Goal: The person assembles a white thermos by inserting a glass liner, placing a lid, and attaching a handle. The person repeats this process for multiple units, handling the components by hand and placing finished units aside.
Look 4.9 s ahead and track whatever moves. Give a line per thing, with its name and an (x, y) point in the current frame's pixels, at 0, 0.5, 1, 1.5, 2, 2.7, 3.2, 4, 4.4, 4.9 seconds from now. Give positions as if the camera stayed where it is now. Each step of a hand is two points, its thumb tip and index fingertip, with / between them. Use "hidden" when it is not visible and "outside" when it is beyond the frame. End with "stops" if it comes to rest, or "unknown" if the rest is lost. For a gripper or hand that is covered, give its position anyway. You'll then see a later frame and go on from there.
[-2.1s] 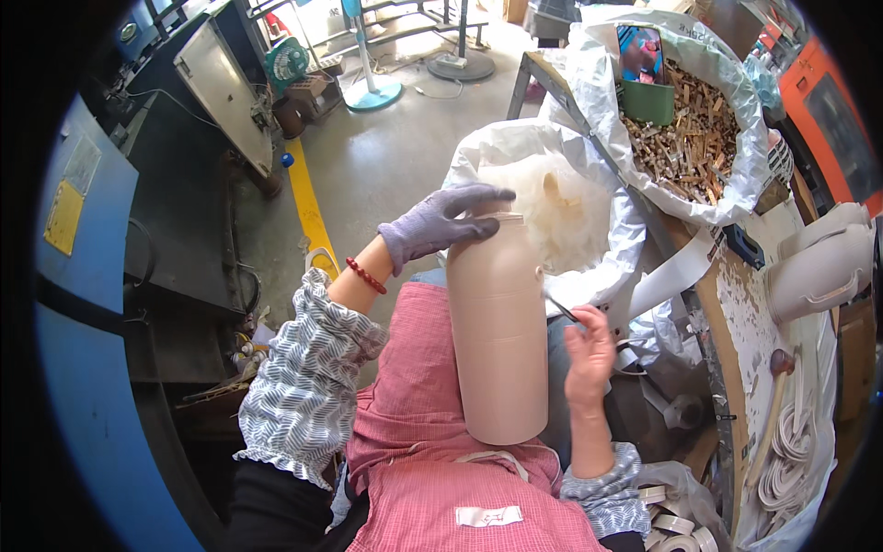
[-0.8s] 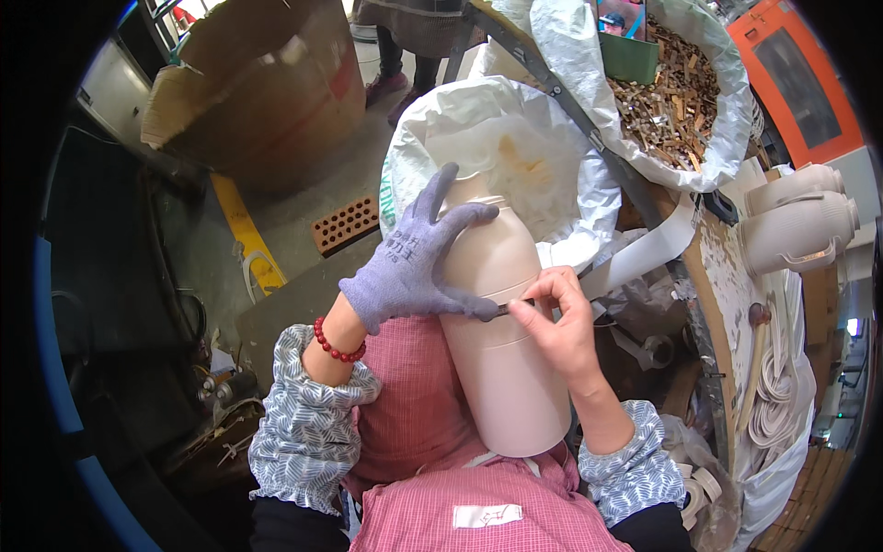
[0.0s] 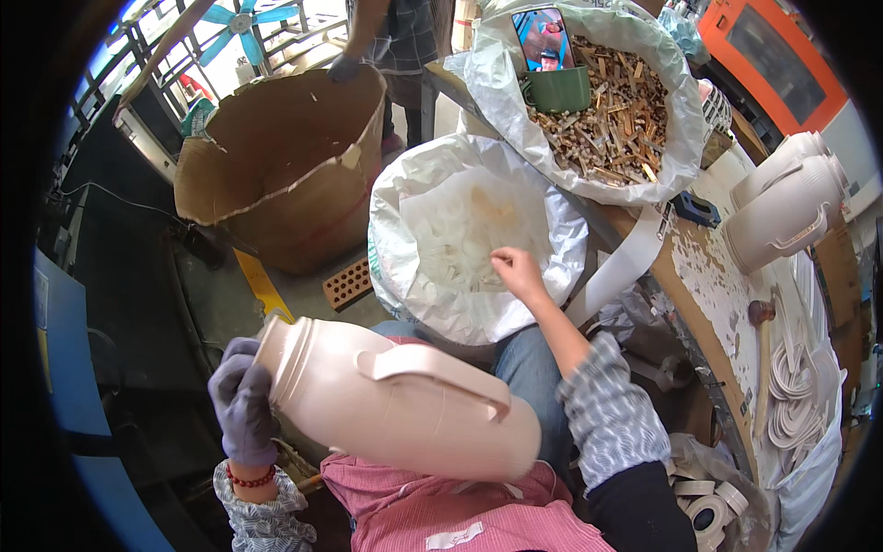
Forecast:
pale pink thermos body: (397, 403) (377, 276) (349, 317) (326, 341) (340, 323) (349, 342) (437, 367) (511, 371) (512, 346) (518, 365)
translucent sealing ring: hidden hidden hidden hidden hidden hidden (494, 259) (620, 302) (548, 303) (560, 332)
left hand: (264, 365)/(273, 377) (333, 363)/(312, 292) (300, 368)/(273, 350) (287, 413)/(257, 398) (304, 387)/(278, 380) (290, 440)/(273, 390) (463, 451)/(446, 392) (529, 391)/(548, 327) (520, 373)/(505, 330) (527, 385)/(543, 367)
right hand: (496, 261)/(495, 258) (501, 245)/(503, 243) (510, 218)/(508, 214) (452, 277)/(447, 276) (495, 204)/(498, 188) (435, 244)/(430, 241) (495, 249)/(489, 244) (617, 282)/(601, 256) (567, 293)/(562, 277) (585, 377)/(573, 367)

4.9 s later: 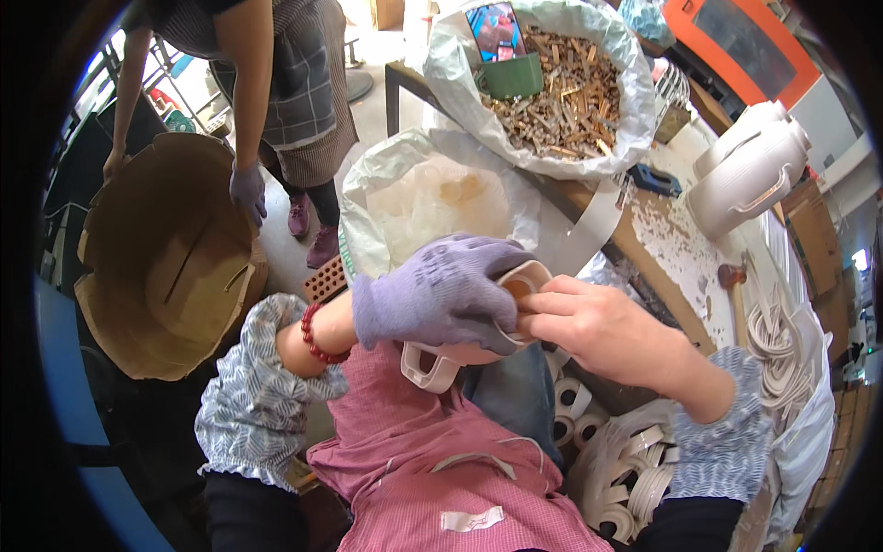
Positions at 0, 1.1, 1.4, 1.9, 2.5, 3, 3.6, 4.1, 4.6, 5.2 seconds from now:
pale pink thermos body: (483, 324) (424, 387) (407, 407) (449, 404) (468, 428) (453, 437) (475, 412) (454, 398) (434, 424) (430, 416)
copper handle trim strip: hidden hidden hidden hidden (513, 226) (436, 374) hidden hidden hidden hidden
copper handle trim strip: hidden hidden hidden hidden hidden hidden hidden (546, 168) (437, 393) (443, 418)
left hand: (493, 343)/(507, 324) (344, 268)/(322, 279) (321, 312)/(301, 293) (375, 368)/(372, 342) (441, 382)/(441, 355) (435, 389)/(440, 368) (448, 410)/(447, 380) (421, 417)/(425, 376) (418, 412)/(420, 398) (420, 463)/(413, 422)
right hand: (550, 335)/(537, 324) (464, 310)/(455, 287) (434, 335)/(421, 317) (584, 145)/(581, 136) (517, 234)/(520, 221) (457, 379)/(458, 368) (573, 126)/(576, 127) (550, 160)/(548, 154) (444, 400)/(434, 385) (448, 434)/(440, 419)

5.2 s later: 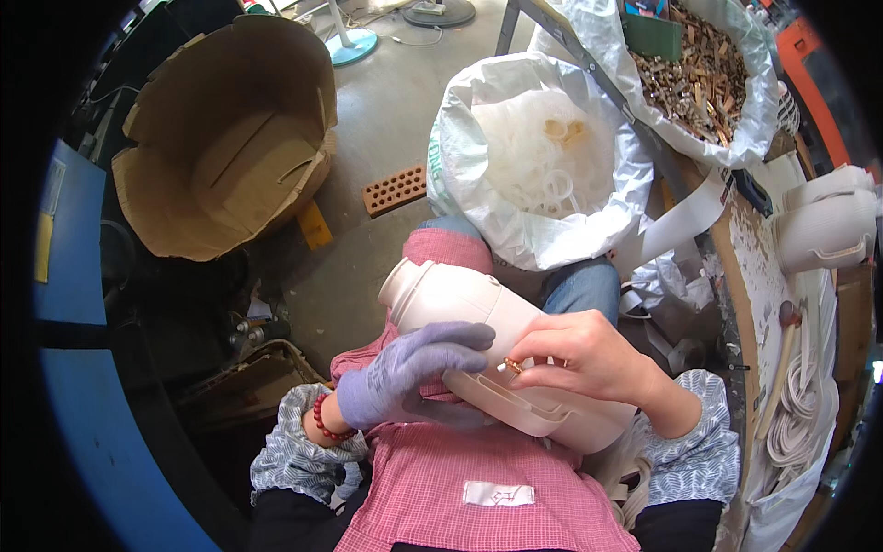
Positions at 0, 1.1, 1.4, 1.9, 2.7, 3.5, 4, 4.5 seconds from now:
pale pink thermos body: (504, 359) (614, 391) (689, 350) (695, 311) (684, 300) (550, 273) (537, 313) (560, 253)
copper handle trim strip: (516, 364) (701, 311) (726, 301) (732, 262) (723, 246) (544, 183) (507, 226) (479, 119)
round thermos base cap: hidden hidden hidden hidden hidden (703, 374) (685, 372) (701, 320)
left hand: (471, 411)/(486, 361) (529, 359)/(563, 289) (649, 255)/(655, 234) (670, 185)/(665, 190) (627, 194)/(661, 172) (414, 233)/(419, 211) (384, 240)/(410, 241) (324, 159)/(362, 160)
right hand: (516, 385)/(512, 365) (634, 380)/(648, 353) (726, 316)/(720, 304) (770, 318)/(790, 315) (741, 427)/(735, 430) (689, 400)/(711, 381) (624, 429)/(668, 407) (684, 341)/(698, 309)

